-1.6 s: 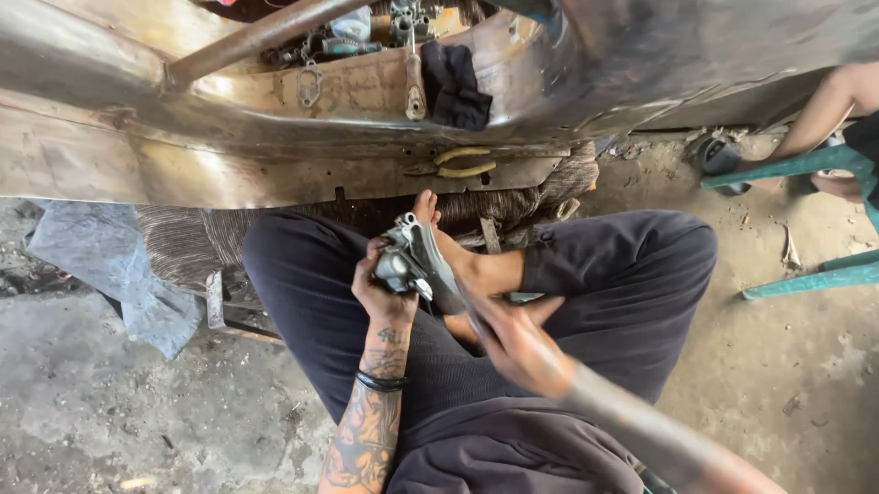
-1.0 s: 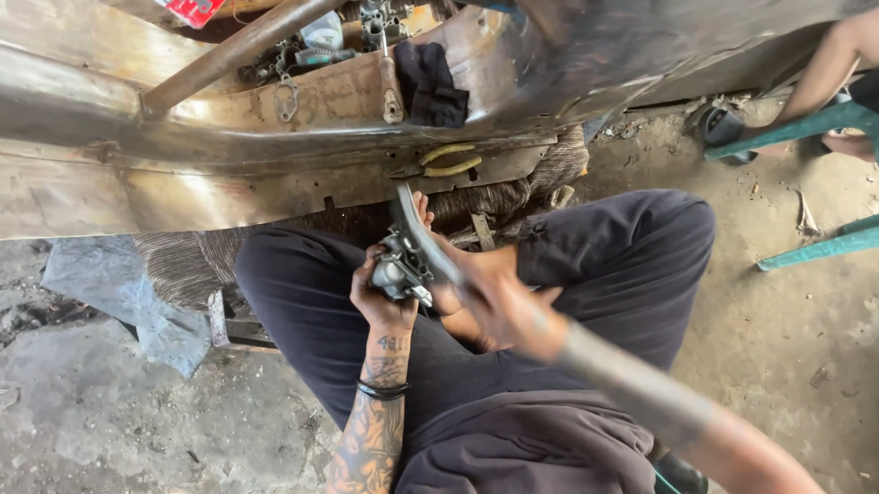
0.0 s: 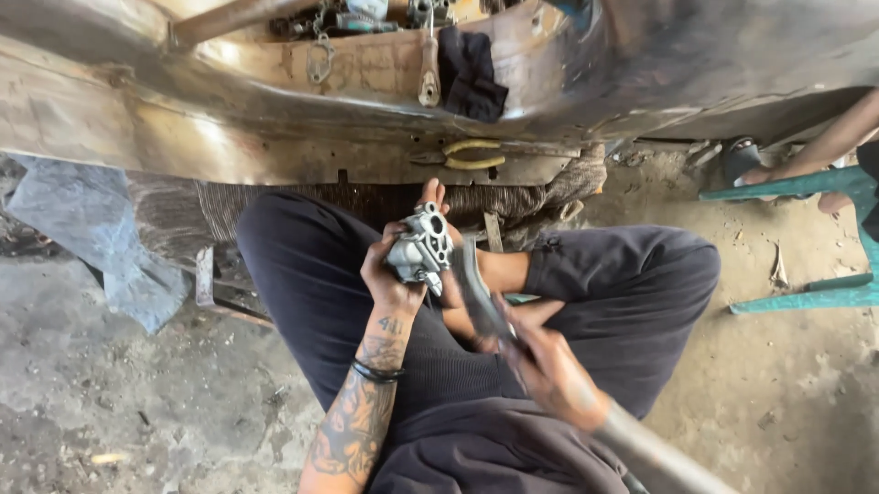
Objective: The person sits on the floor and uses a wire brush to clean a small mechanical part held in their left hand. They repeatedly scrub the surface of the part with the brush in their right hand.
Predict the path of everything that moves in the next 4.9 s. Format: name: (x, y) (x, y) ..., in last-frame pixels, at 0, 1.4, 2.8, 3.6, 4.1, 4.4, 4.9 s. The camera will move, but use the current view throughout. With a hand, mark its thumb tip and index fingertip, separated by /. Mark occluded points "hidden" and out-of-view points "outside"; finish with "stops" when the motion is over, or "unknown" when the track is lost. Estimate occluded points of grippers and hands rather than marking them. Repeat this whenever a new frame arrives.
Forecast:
small metal carburetor: (420, 247) (440, 268) (417, 253) (450, 278) (453, 272) (450, 267) (454, 276)
red-handled wire brush: (482, 305) (472, 217) (483, 304) (572, 263) (515, 327) (512, 319) (582, 240)
left hand: (391, 239)/(409, 238) (412, 252)/(427, 241) (387, 242)/(398, 238) (426, 246)/(449, 245) (429, 248)/(448, 246) (426, 245)/(437, 243) (431, 252)/(451, 247)
right hand: (498, 344)/(490, 307) (481, 266)/(479, 218) (503, 339)/(494, 302) (592, 298)/(578, 255) (544, 336)/(523, 309) (541, 323)/(522, 297) (587, 269)/(586, 243)

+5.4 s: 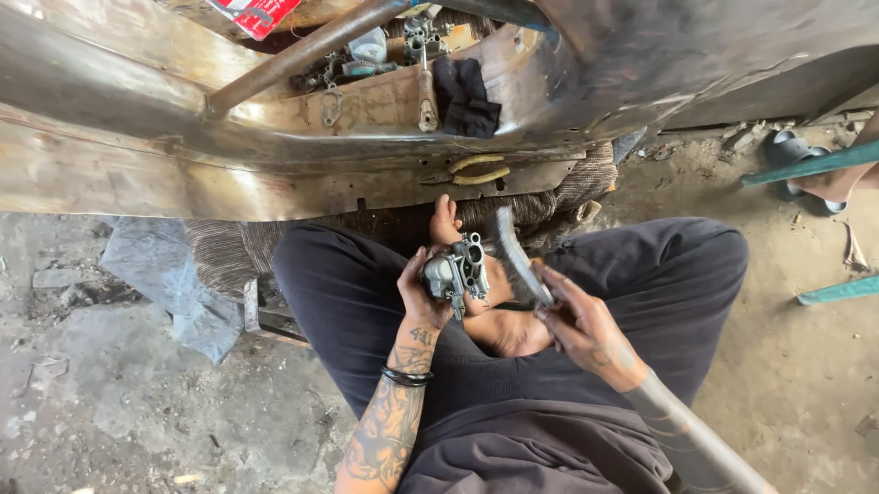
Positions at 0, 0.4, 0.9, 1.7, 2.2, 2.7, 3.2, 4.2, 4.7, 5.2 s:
small metal carburetor: (455, 273) (448, 266) (451, 272) (446, 267) (482, 294) (455, 292) (420, 260) (439, 273) (432, 273) (447, 277)
red-handled wire brush: (529, 277) (513, 307) (501, 282) (505, 308) (539, 248) (501, 279) (495, 321) (482, 306) (474, 276) (500, 168)
left hand: (419, 249)/(444, 248) (411, 249)/(437, 248) (423, 259)/(440, 253) (417, 253)/(435, 247) (454, 277)/(470, 275) (427, 269)/(442, 267) (390, 258)/(403, 255) (417, 263)/(432, 257) (406, 249)/(420, 248) (416, 260)/(433, 256)
right hand: (541, 315)/(536, 267) (532, 358)/(526, 301) (516, 330)/(509, 288) (516, 350)/(513, 304) (539, 303)/(548, 254) (515, 324)/(518, 273) (511, 363)/(513, 326) (501, 341)/(501, 307) (513, 320)/(498, 296) (503, 256)/(497, 225)

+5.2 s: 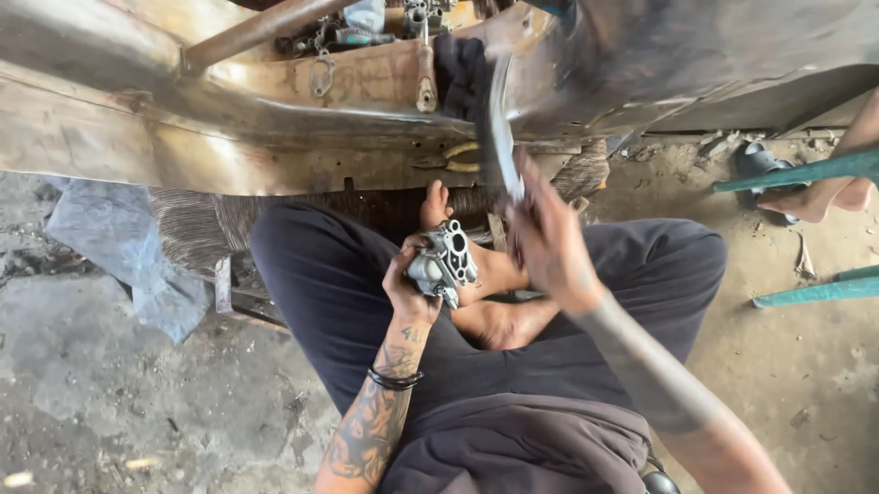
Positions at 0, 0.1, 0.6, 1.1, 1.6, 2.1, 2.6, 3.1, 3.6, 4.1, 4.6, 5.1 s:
small metal carburetor: (441, 262) (418, 256) (436, 258) (436, 255) (419, 253) (432, 260) (440, 255) (446, 258) (451, 261) (451, 265) (455, 271) (454, 273)
red-handled wire brush: (504, 154) (469, 268) (475, 168) (482, 146) (504, 302) (509, 303) (506, 303) (515, 291) (525, 289) (540, 285) (559, 263) (535, 294)
left hand: (409, 243)/(428, 240) (391, 248)/(408, 240) (403, 251)/(418, 243) (400, 250)/(416, 243) (382, 246)/(400, 240) (388, 235)/(420, 240) (404, 241)/(426, 235) (414, 239)/(435, 232) (419, 238)/(441, 230) (424, 231)/(452, 234) (428, 239)/(453, 240) (427, 238)/(453, 238)
right hand: (499, 244)/(495, 213) (492, 309)/(486, 289) (482, 231)/(487, 180) (487, 215)/(495, 161) (533, 359)/(523, 310) (539, 349)/(529, 308) (534, 338)/(520, 302) (540, 326)/(528, 292) (547, 310)/(548, 299) (563, 302)/(557, 292) (572, 292)/(567, 284) (571, 307)/(570, 297)

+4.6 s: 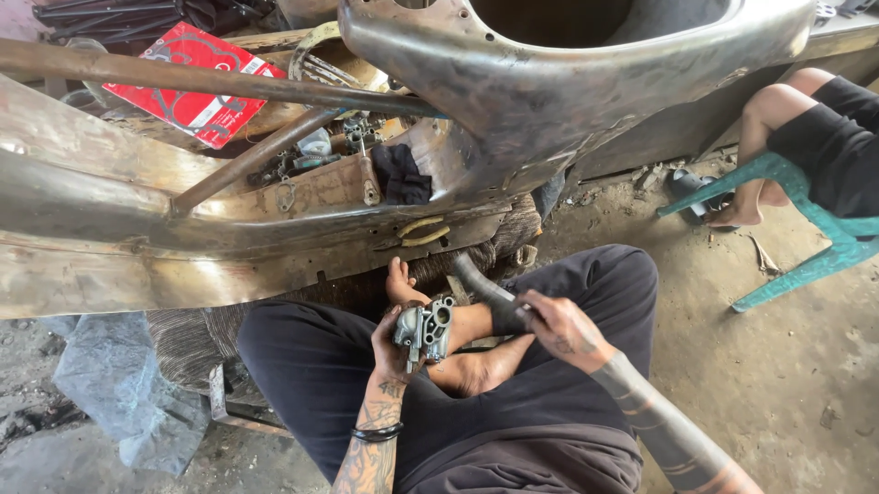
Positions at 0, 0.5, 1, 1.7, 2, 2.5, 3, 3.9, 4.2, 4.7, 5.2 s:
small metal carburetor: (423, 331) (420, 331) (420, 326) (408, 321) (439, 335) (416, 321) (421, 326) (407, 314) (404, 310) (409, 309) (435, 314)
red-handled wire brush: (500, 299) (488, 331) (469, 340) (451, 329) (470, 297) (504, 268) (454, 346) (674, 286) (658, 278) (596, 294) (553, 326)
left hand: (393, 307)/(416, 303) (390, 306)/(413, 301) (389, 299)/(409, 296) (386, 314)/(399, 301) (425, 327)/(432, 318) (381, 311)/(399, 292) (388, 308)/(415, 294) (372, 301)/(398, 282) (370, 301)/(391, 293) (375, 296)/(394, 292) (409, 305)/(425, 294)
right hand: (517, 321)/(513, 316) (520, 335)/(518, 326) (506, 342)/(494, 331) (472, 348)/(464, 344) (485, 321)/(476, 310) (514, 300)/(507, 277) (498, 347)/(484, 334) (690, 317)/(675, 319) (672, 316)/(651, 304) (605, 336)/(591, 312) (564, 351)/(555, 347)

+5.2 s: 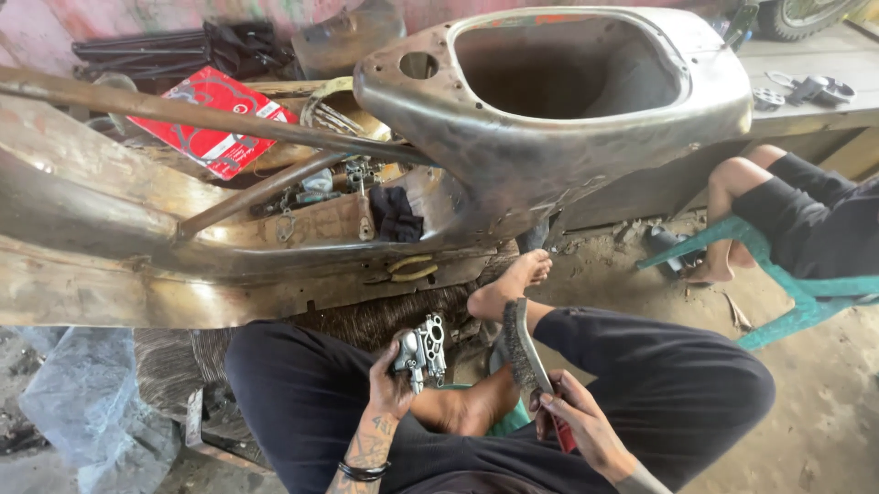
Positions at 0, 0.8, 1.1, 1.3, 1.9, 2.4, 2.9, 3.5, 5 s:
small metal carburetor: (420, 351) (448, 393) (447, 395) (447, 388) (438, 382) (443, 394) stops
red-handled wire brush: (532, 368) (526, 362) (537, 366) (499, 399) (500, 393) (503, 382) (521, 369) (529, 362) (516, 368)
left hand: (395, 341)/(411, 331) (432, 364)/(447, 368) (425, 364)/(441, 367) (426, 362)/(443, 362) (420, 356)/(441, 353) (427, 362)/(445, 360) (422, 363)/(442, 359) (418, 358)/(433, 359) (419, 363)/(432, 362)
right hand: (541, 392)/(533, 388) (542, 388)/(546, 383) (548, 390)/(553, 385) (531, 412)/(531, 406) (532, 395)/(532, 394) (526, 400)/(527, 395) (541, 390)/(541, 385) (539, 383)/(541, 377) (540, 390)/(541, 390)

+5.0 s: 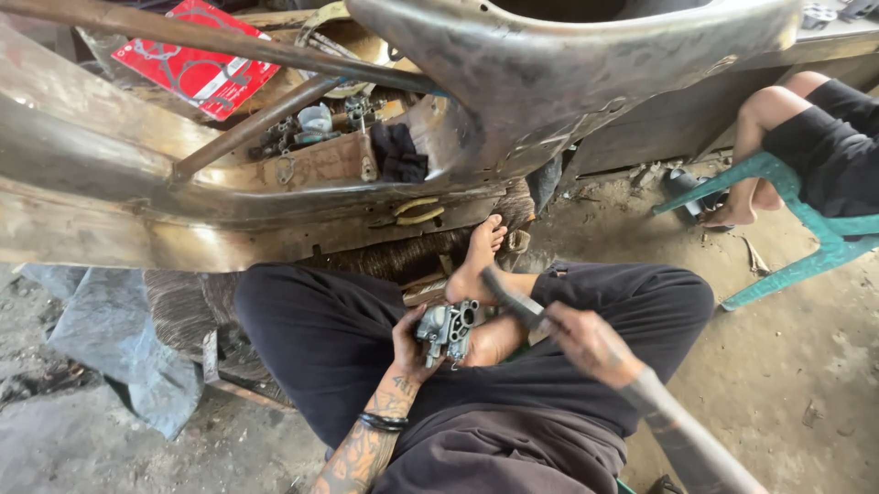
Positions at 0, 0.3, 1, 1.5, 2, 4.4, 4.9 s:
red-handled wire brush: (523, 307) (522, 306) (516, 317) (525, 307) (525, 308) (629, 297) (519, 323)
right hand: (547, 328)/(548, 328) (545, 324)/(541, 331) (543, 334)/(540, 340) (545, 320)/(546, 329) (547, 322)/(548, 329) (641, 330)/(617, 342) (545, 338)/(546, 338)

